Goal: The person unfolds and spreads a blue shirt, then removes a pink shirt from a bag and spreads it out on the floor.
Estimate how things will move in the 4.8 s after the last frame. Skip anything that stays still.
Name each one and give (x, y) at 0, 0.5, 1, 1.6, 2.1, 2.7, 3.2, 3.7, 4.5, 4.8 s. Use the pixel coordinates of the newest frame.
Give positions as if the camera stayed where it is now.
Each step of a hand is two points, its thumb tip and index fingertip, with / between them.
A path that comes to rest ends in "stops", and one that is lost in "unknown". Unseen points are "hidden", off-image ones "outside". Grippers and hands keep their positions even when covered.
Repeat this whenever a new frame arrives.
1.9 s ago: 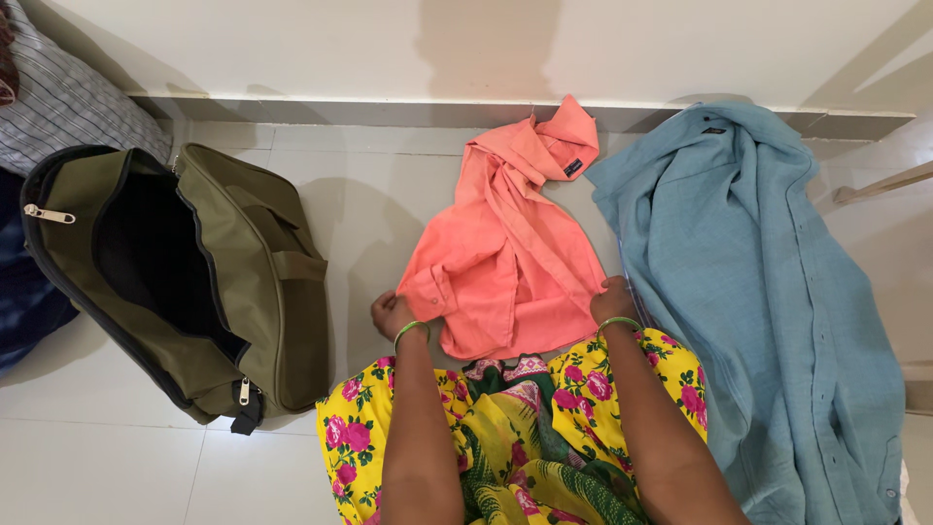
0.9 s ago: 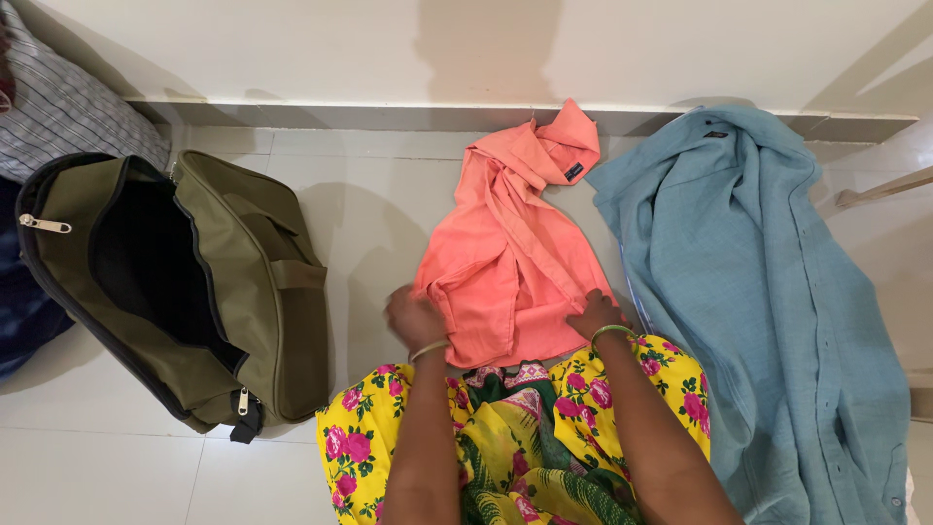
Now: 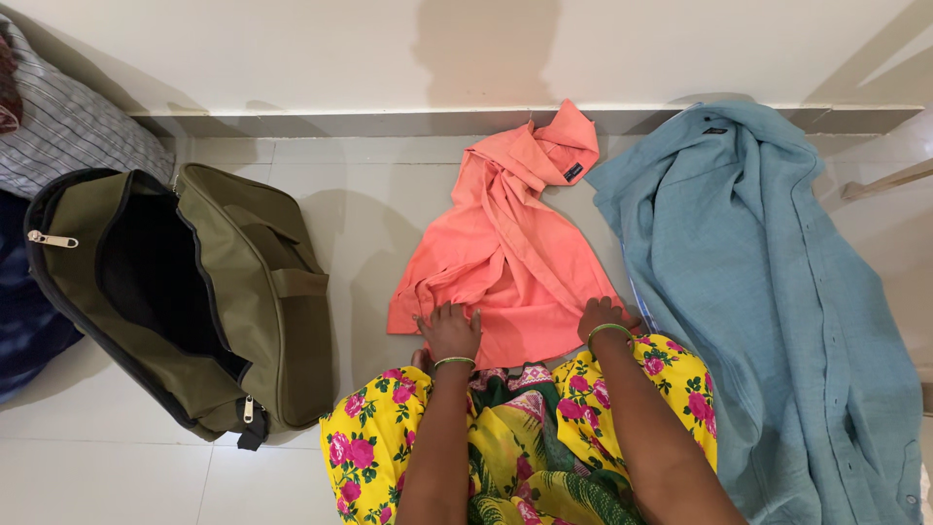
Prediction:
pink shirt: (510, 261) (503, 260) (503, 263) (501, 268) (503, 270) (505, 263) (514, 239) (525, 284) stops
left hand: (476, 313)/(455, 309) (423, 304)/(401, 300) (422, 302)/(385, 293) (446, 316)/(402, 282) (418, 312)/(408, 310) (429, 285)/(423, 272) (502, 257)/(493, 227) (516, 320)/(513, 304) (437, 298)/(431, 285) (517, 343)/(522, 313)
right hand: (590, 317)/(595, 308) (632, 303)/(635, 303) (596, 303)/(604, 261) (580, 319)/(600, 298) (609, 319)/(614, 309) (562, 327)/(562, 275) (527, 282)/(534, 260) (564, 323)/(565, 312) (646, 337)/(648, 334) (619, 304)/(627, 306)

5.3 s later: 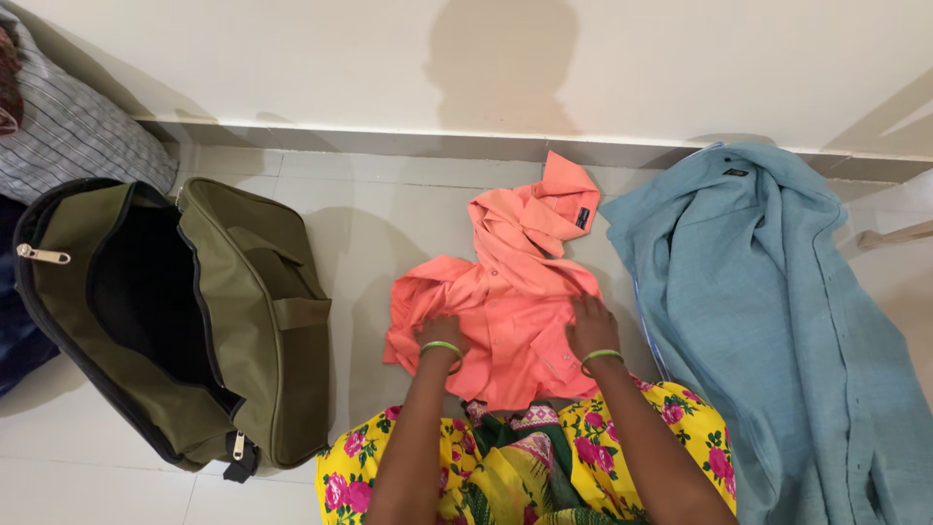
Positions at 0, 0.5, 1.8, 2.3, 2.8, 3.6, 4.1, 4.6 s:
left hand: (463, 332)/(457, 311) (535, 312)/(538, 288) (498, 337)/(502, 307) (494, 337)/(496, 309) (491, 337)/(493, 307) (492, 352)/(487, 342) (445, 330)/(435, 321) (473, 358)/(464, 330)
right hand: (566, 327)/(571, 294) (554, 335)/(553, 297) (776, 386)/(816, 372) unknown

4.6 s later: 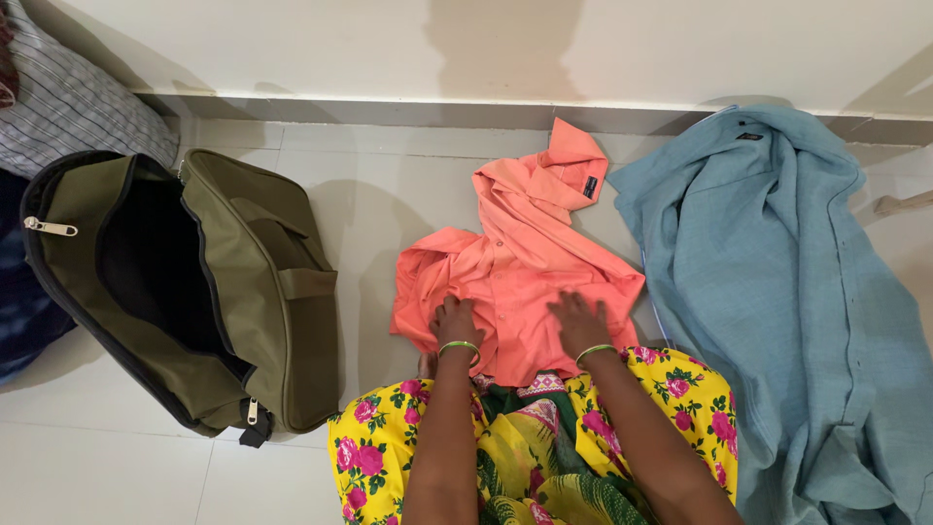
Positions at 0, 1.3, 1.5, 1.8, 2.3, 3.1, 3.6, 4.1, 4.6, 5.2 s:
left hand: (479, 331)/(470, 304) (512, 319)/(500, 319) (515, 317)/(505, 318) (518, 314)/(512, 314) (523, 315)/(521, 316) stops
right hand: (565, 333)/(551, 304) (536, 336)/(525, 324) (534, 331)/(527, 319) (535, 321)/(534, 310) (533, 317)/(535, 311) (536, 319)/(536, 320) (539, 319)/(539, 318) (540, 320)/(539, 321) (538, 319)/(536, 317) (536, 321)/(532, 317)

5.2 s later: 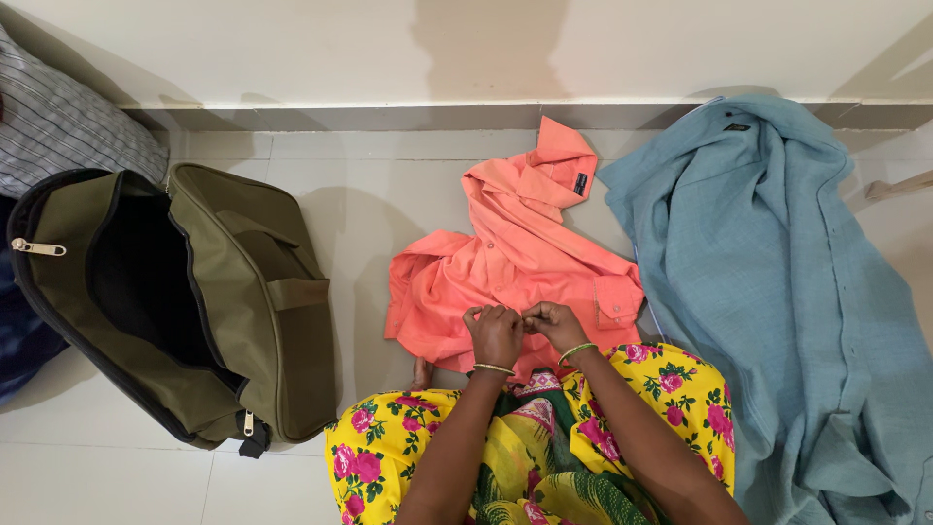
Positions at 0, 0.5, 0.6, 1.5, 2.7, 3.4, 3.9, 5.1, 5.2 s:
left hand: (518, 320)/(515, 322) (522, 323)/(517, 326) (522, 324)/(518, 327) (527, 314)/(514, 304) (516, 319)/(510, 302) (434, 285)/(435, 272) (355, 306)/(356, 301) (415, 254)/(412, 239) (430, 250)/(425, 234)
right hand: (528, 321)/(524, 317) (527, 322)/(523, 318) (528, 322)/(524, 319) (532, 310)/(528, 314) (524, 321)/(524, 314) (576, 282)/(580, 268) (654, 290)/(657, 286) (528, 255)/(518, 230) (519, 256)/(505, 224)

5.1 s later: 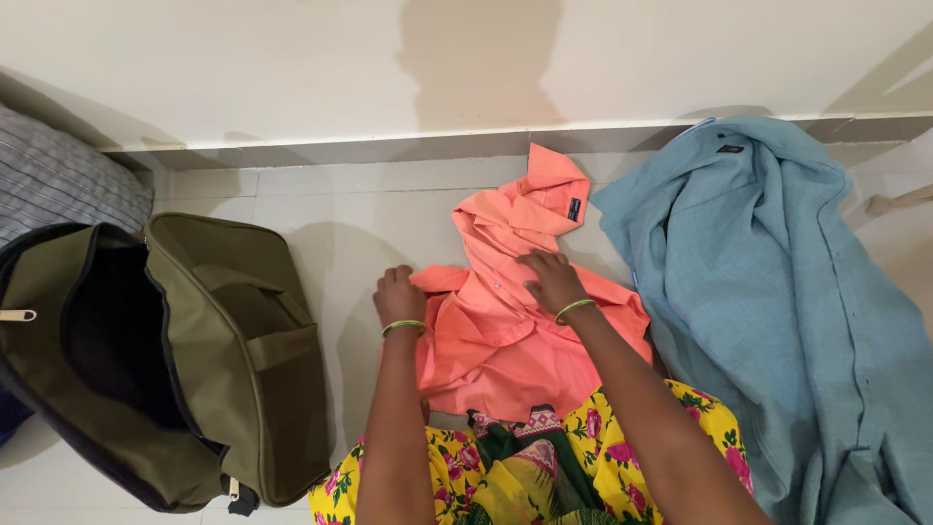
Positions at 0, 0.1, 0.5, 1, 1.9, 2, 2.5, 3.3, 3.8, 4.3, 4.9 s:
pink shirt: (516, 299) (515, 299) (513, 299) (516, 298) (515, 293) (516, 291) (515, 283) (507, 278) stops
left hand: (412, 285)/(408, 270) (428, 281)/(422, 264) (469, 286)/(452, 267) (443, 282)/(443, 281) (377, 262)/(376, 263) (373, 256)/(370, 259) (330, 196)/(323, 197) (487, 330)/(485, 311) (406, 344)/(399, 327) (382, 343)/(362, 340) (377, 340)/(359, 336)
right hand: (529, 286)/(519, 260) (520, 287)/(504, 254) (514, 271)/(504, 243) (546, 244)/(548, 226) (660, 169)/(654, 166) (665, 166)/(659, 164) (698, 133)/(687, 134) (544, 339)/(531, 318) (610, 334)/(614, 329) (617, 313)/(627, 302) (615, 310)/(639, 304)

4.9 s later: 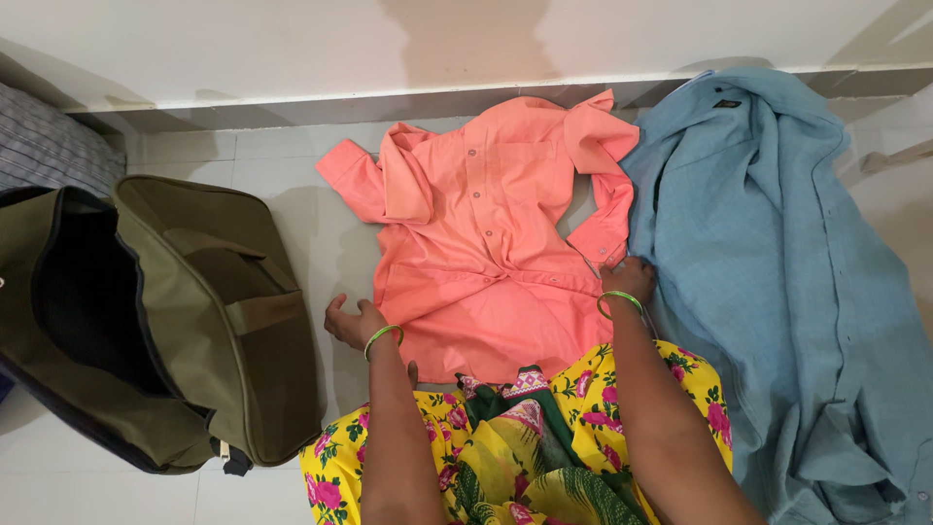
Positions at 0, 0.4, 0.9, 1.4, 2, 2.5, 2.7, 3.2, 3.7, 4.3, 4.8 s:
left hand: (360, 303)/(341, 299) (358, 304)/(340, 298) (361, 301)/(343, 291) (494, 307)/(482, 288) (515, 318)/(516, 303) (513, 318)/(514, 310) (512, 318)/(511, 313) (514, 321)/(506, 319) (514, 321)/(505, 320) (515, 319)/(513, 311) (511, 318)/(511, 311)
right hand: (602, 268)/(626, 262) (599, 263)/(638, 262) (600, 245)/(612, 246) (562, 293)/(575, 283) (541, 308)/(549, 296) (534, 315)/(539, 294) (533, 316)/(538, 296) (529, 321)/(531, 298) (529, 323)/(527, 299) (532, 312)/(536, 291) (530, 314)/(535, 293)

